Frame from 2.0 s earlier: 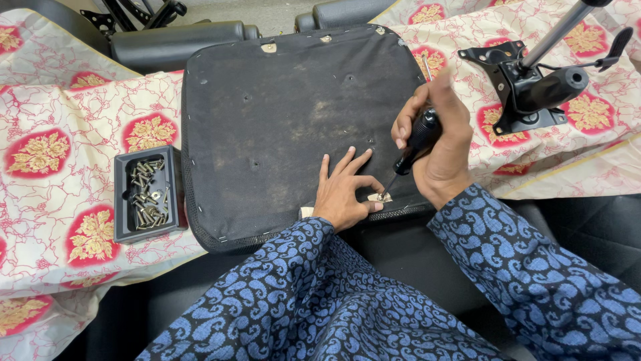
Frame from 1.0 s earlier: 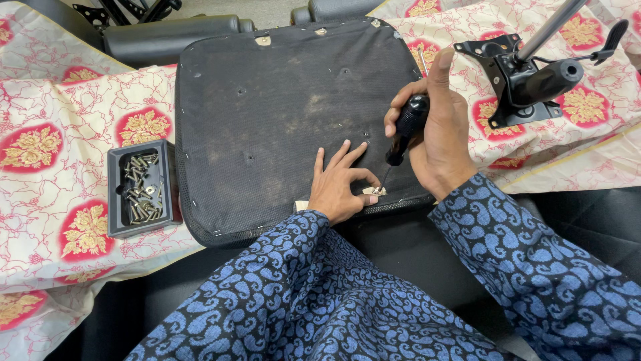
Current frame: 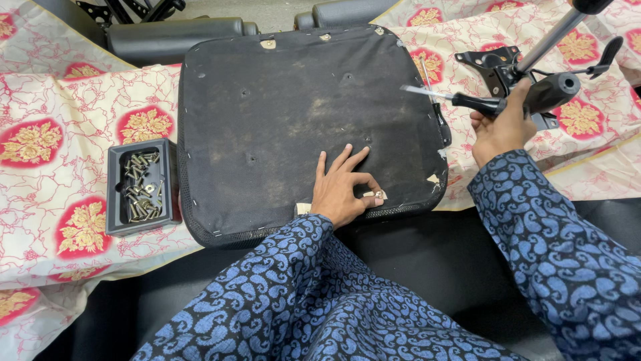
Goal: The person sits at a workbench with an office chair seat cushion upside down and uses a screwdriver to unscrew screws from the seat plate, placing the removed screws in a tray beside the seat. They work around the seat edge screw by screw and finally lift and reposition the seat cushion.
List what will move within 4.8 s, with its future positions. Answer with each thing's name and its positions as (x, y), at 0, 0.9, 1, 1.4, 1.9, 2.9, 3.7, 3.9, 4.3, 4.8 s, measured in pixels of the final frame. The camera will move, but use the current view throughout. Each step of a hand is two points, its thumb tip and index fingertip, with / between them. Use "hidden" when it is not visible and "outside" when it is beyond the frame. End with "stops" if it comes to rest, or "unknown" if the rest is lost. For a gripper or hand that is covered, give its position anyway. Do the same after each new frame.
black-handled screwdriver: (465, 100) (459, 124) (461, 131) stops
small metal screw: (379, 195) (378, 195) (379, 194) (373, 195) (370, 198) (370, 166) hidden hidden hidden hidden
left hand: (383, 203)/(377, 197) (383, 204)/(376, 197) (382, 204)/(376, 197) (379, 203)/(371, 196) (375, 212)/(371, 183) (369, 159)/(362, 174) (149, 169)/(144, 171) (126, 177)/(120, 181) (142, 183)/(127, 182) (301, 180)/(277, 144)
right hand: (525, 81)/(501, 103) (454, 127)/(466, 119) (413, 141)/(419, 146) (373, 194)/(384, 191) (373, 196)/(370, 191) (370, 170)/(370, 156) (365, 167)/(365, 163) (364, 168)/(365, 164) (364, 168)/(364, 165) (406, 141)/(408, 138)

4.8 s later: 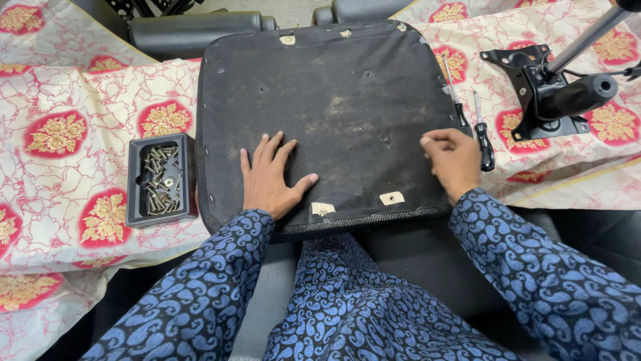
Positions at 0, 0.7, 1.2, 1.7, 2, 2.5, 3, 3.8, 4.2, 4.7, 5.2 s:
black-handled screwdriver: (482, 134) (511, 127) (400, 121) (358, 171) (354, 177) (337, 174) (316, 166) (305, 169) (283, 177) stops
left hand: (315, 178)/(292, 142) (314, 178)/(298, 145) (323, 218)/(322, 198) (322, 220)/(318, 206) (322, 219)/(320, 206) (321, 221)/(320, 207) (322, 222)/(315, 211) stops
right hand: (424, 143)/(426, 139) (523, 130)/(524, 145) (442, 87)/(430, 96) (374, 146)/(379, 140) (365, 155)/(371, 147) (343, 163)/(354, 144) (314, 180)/(316, 161) (308, 184)/(301, 152) (312, 159)/(300, 156) (318, 150)/(310, 163) (326, 146)/(308, 154)

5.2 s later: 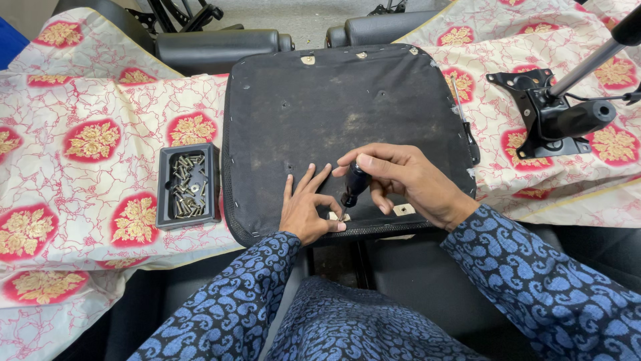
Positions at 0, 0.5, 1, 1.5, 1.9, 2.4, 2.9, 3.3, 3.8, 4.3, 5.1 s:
black-handled screwdriver: (355, 187) (356, 187) (356, 182) (360, 186) (358, 185) (354, 186) (357, 187) (362, 187) (359, 189) (352, 199) (362, 198)
right hand: (363, 160)/(343, 167) (364, 167)/(350, 161) (366, 156)/(346, 149) (360, 171)/(352, 158) (371, 165)/(351, 149) (363, 168)/(351, 148) (361, 173)/(352, 154) (370, 169)/(363, 154) (375, 171)/(362, 157) (363, 185)/(352, 167) (367, 181)/(364, 163)

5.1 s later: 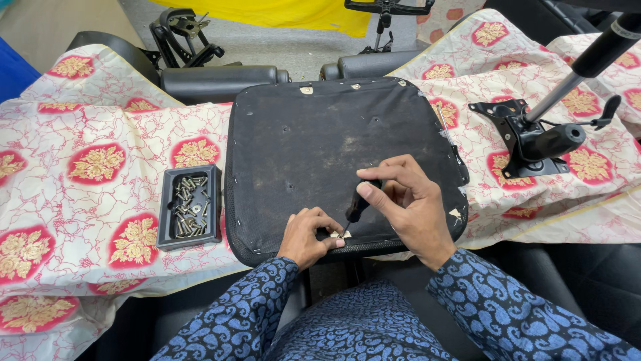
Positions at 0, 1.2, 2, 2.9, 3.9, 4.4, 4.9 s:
right hand: (362, 189)/(358, 172) (363, 169)/(365, 159) (360, 176)/(352, 158) (358, 171)/(363, 163) (362, 173)/(353, 163) (367, 172)/(356, 161) (372, 170)/(360, 156)

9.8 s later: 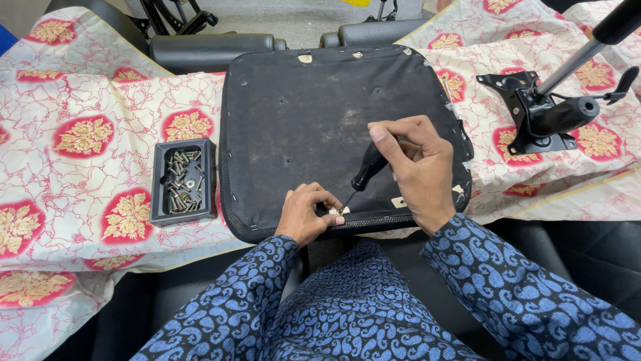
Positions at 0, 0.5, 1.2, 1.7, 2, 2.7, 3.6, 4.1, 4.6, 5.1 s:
right hand: (375, 132)/(371, 125) (384, 141)/(368, 126) (384, 136)/(373, 124) (384, 141)/(371, 124) (375, 140)/(371, 126) (377, 141)/(372, 124) (371, 145)/(371, 130) (380, 139)/(376, 130) stops

